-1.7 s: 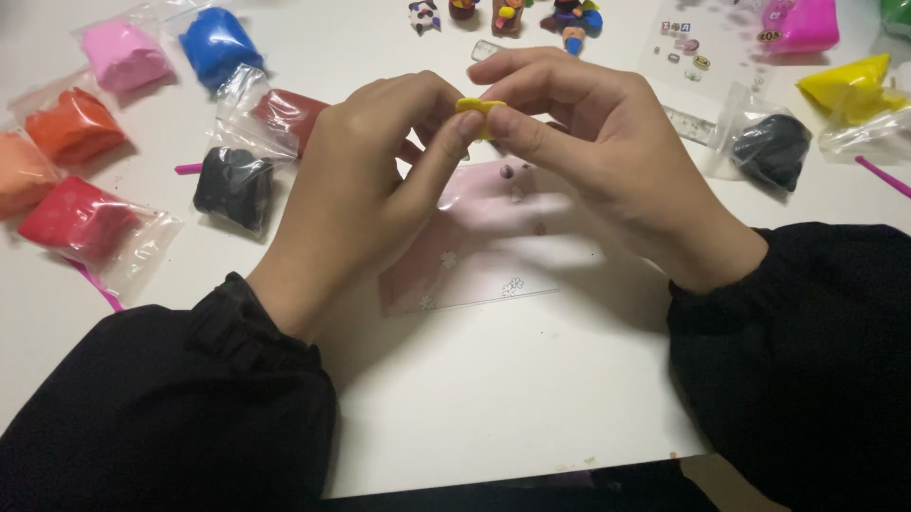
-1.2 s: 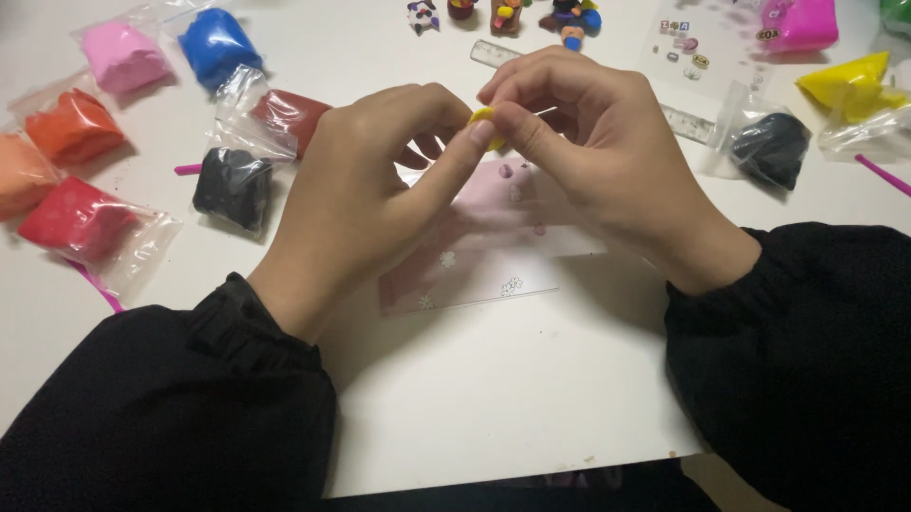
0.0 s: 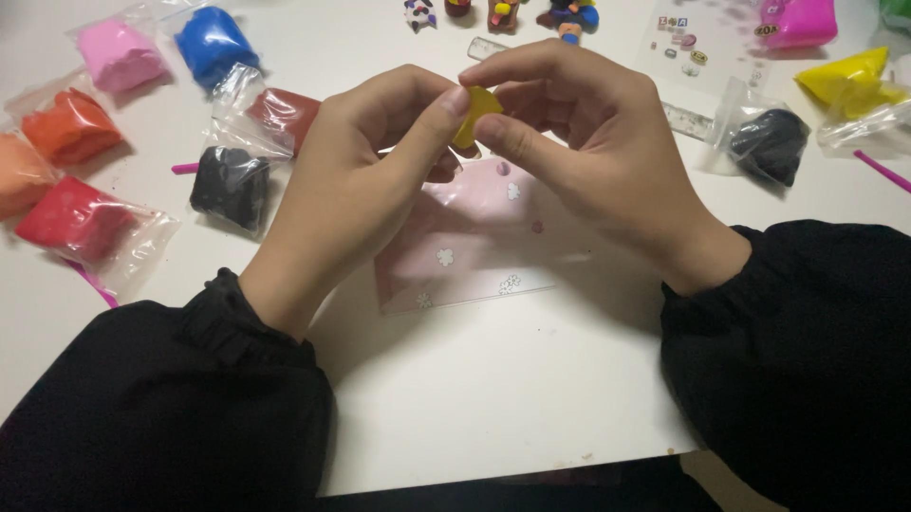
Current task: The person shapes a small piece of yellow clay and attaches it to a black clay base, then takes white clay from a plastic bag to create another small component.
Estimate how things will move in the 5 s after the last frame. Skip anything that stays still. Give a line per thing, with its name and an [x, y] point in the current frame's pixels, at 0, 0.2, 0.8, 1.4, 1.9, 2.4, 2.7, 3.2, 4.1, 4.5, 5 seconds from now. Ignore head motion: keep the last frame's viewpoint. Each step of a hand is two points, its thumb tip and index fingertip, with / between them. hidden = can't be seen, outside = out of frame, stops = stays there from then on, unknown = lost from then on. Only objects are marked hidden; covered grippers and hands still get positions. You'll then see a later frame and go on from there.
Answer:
small yellow clay piece: [477, 112] [468, 118] [491, 108] hidden hidden hidden hidden [550, 66] [504, 95] [523, 99] [532, 82]
spare bit of yellow clay: hidden hidden hidden [475, 111] [435, 83] [439, 82] [429, 94] [443, 88] [420, 88] [410, 88] [426, 95]
left hand: [464, 95]/[480, 120] [478, 112]/[476, 130] [468, 116]/[464, 138] [480, 122]/[484, 167] [433, 99]/[464, 93] [446, 85]/[468, 119] [437, 99]/[465, 97] [436, 84]/[463, 79] [412, 94]/[439, 56] [428, 89]/[436, 35] [460, 105]/[452, 111]
right hand: [475, 126]/[465, 80] [478, 115]/[487, 105] [510, 73]/[533, 59] [497, 93]/[500, 117] [502, 85]/[491, 114] [499, 88]/[503, 102] [523, 68]/[493, 68] [522, 68]/[523, 90] [508, 83]/[483, 97] [487, 104]/[476, 102] [499, 90]/[494, 99]

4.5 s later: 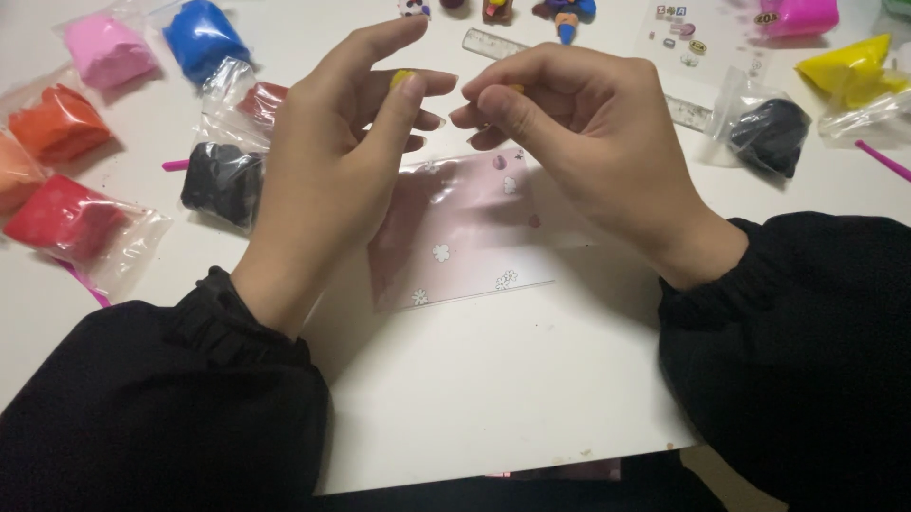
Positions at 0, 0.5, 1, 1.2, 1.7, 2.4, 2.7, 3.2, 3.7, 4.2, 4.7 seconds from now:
small yellow clay piece: [517, 90] [525, 72] [502, 62] [504, 66] [510, 76] [518, 91] [520, 83] [525, 67] [529, 52] [518, 76] [513, 76]
spare bit of yellow clay: [401, 80] [417, 86] [414, 66] [416, 74] [421, 94] [428, 122] [425, 97] [435, 111] [425, 99] [435, 99] [421, 82]
left hand: [420, 81]/[427, 25] [452, 96]/[444, 103] [427, 72]/[446, 79] [432, 63]/[445, 91] [433, 102]/[441, 56] [471, 112]/[456, 109] [450, 100]/[450, 101] [473, 112]/[445, 141] [450, 103]/[453, 101] [476, 108]/[433, 106] [426, 92]/[453, 96]
right hand: [480, 95]/[469, 93] [491, 80]/[487, 91] [495, 73]/[472, 40] [499, 66]/[474, 48] [492, 80]/[487, 90] [484, 91]/[495, 97] [532, 41]/[502, 61] [499, 75]/[482, 94] [520, 53]/[489, 36] [489, 83]/[489, 84] [501, 65]/[485, 82]

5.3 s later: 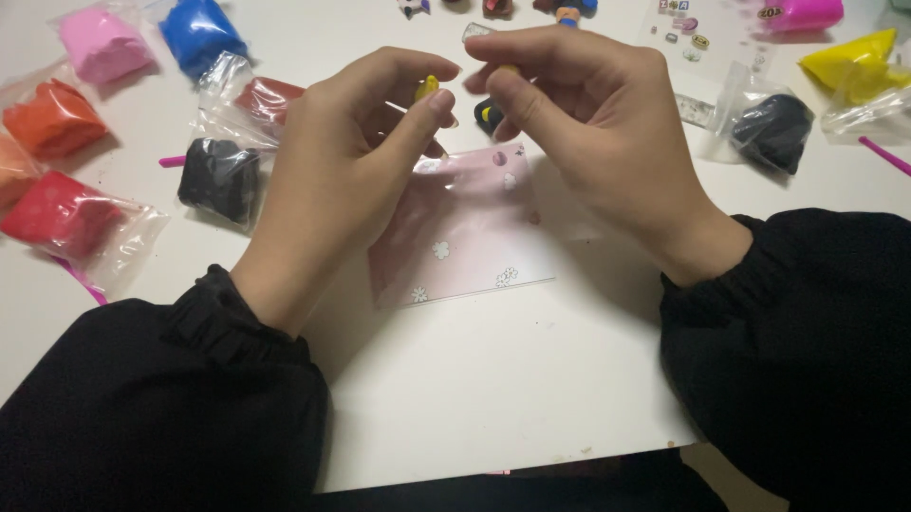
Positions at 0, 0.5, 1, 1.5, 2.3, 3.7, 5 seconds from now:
small yellow clay piece: [507, 70] [518, 71] [514, 82] [512, 86] [503, 102] [508, 75] hidden
left hand: [448, 96]/[461, 79] [457, 114]/[453, 68] [464, 104]/[463, 125] [453, 94]/[435, 75] [460, 100]/[446, 123] [471, 131]/[448, 99] [453, 93]/[450, 121]
right hand: [488, 78]/[469, 45] [528, 40]/[505, 87] [523, 50]/[505, 101] [518, 50]/[505, 107] [522, 47]/[515, 96] [477, 92]/[491, 71] [504, 58]/[491, 56]

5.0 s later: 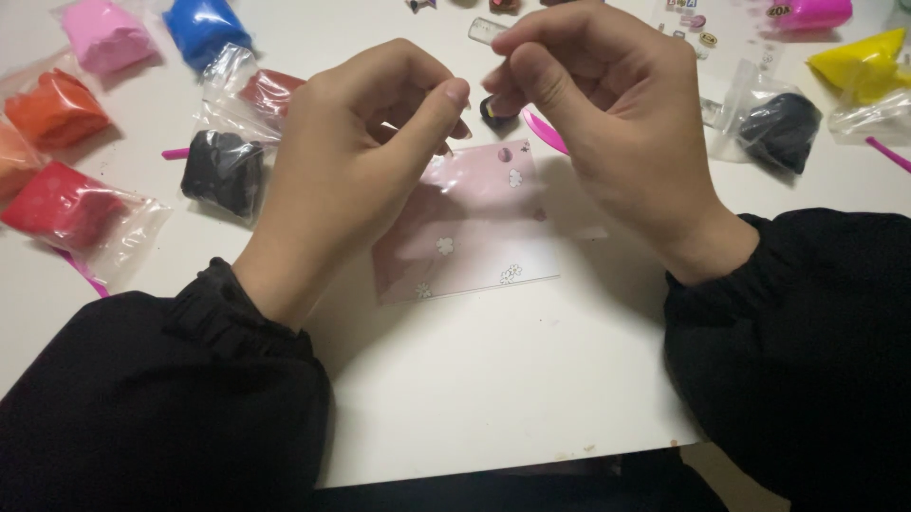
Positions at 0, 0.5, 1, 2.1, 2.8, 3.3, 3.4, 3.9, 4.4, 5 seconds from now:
small yellow clay piece: hidden hidden [530, 57] [527, 68] [514, 93] [516, 52] [501, 63] [486, 102] hidden hidden
spare bit of yellow clay: hidden hidden [434, 95] hidden [380, 117] [381, 123] [380, 121] [384, 131] hidden hidden
left hand: [461, 86]/[457, 115] [470, 103]/[475, 86] [462, 104]/[473, 96] [447, 80]/[455, 107] [471, 87]/[458, 103] [462, 75]/[467, 98] [463, 72]/[479, 92] [477, 89]/[492, 124] [472, 97]/[490, 114] [489, 120]/[502, 137]
right hand: [514, 51]/[500, 49] [510, 54]/[500, 67] [498, 67]/[511, 38] [490, 78]/[497, 71] [471, 111]/[485, 97] [515, 60]/[484, 33] [502, 73]/[468, 40] [464, 118]/[463, 92] [460, 114]/[462, 92] [452, 122]/[472, 115]

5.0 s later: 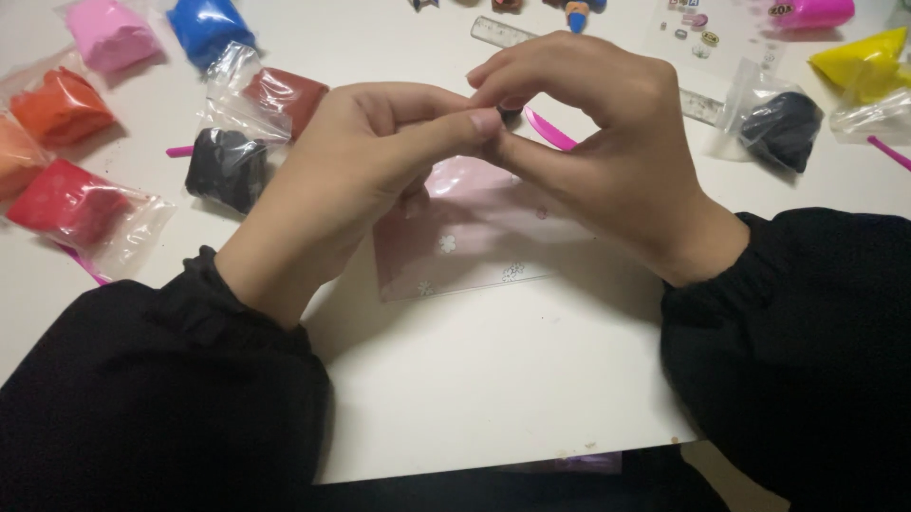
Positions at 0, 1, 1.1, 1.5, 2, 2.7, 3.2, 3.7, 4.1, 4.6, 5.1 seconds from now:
small yellow clay piece: hidden hidden hidden hidden [490, 109] hidden hidden hidden hidden hidden [503, 128]
left hand: [496, 118]/[508, 135] [492, 107]/[510, 129] [492, 112]/[508, 124] [490, 108]/[511, 127] [475, 80]/[414, 152] [492, 109]/[497, 145] [478, 91]/[484, 144] [495, 107]/[500, 140] [495, 109]/[491, 148] [495, 121]/[480, 155] [498, 123]/[496, 147]
right hand: [459, 121]/[479, 113] [472, 108]/[478, 100] [477, 110]/[479, 106] [476, 112]/[478, 108] [468, 113]/[472, 104] [468, 116]/[468, 103] [462, 123]/[462, 93] [482, 110]/[472, 99] [481, 114]/[476, 110] [475, 122]/[474, 108] [467, 123]/[477, 124]

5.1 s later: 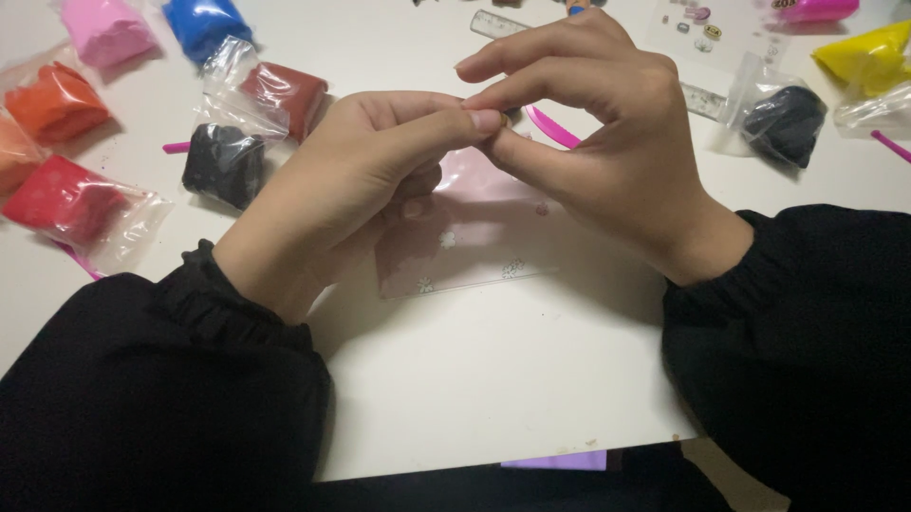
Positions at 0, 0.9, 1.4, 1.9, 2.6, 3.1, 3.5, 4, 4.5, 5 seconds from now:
small yellow clay piece: [503, 122] [460, 86] hidden hidden hidden hidden hidden hidden hidden hidden
left hand: [498, 117]/[496, 142] [477, 89]/[488, 131] [486, 95]/[455, 154] [486, 100]/[511, 131] [494, 119]/[493, 158] [499, 126]/[509, 142] [492, 115]/[491, 152] [495, 110]/[478, 155] [490, 111]/[490, 146] [486, 136]/[475, 168]
right hand: [466, 117]/[476, 119] [463, 111]/[480, 91] [459, 115]/[476, 87] [463, 111]/[472, 105] [467, 132]/[460, 111] [463, 128]/[492, 129] [468, 124]/[469, 116] [468, 123]/[465, 106] [470, 121]/[471, 106] [467, 151]/[460, 137]

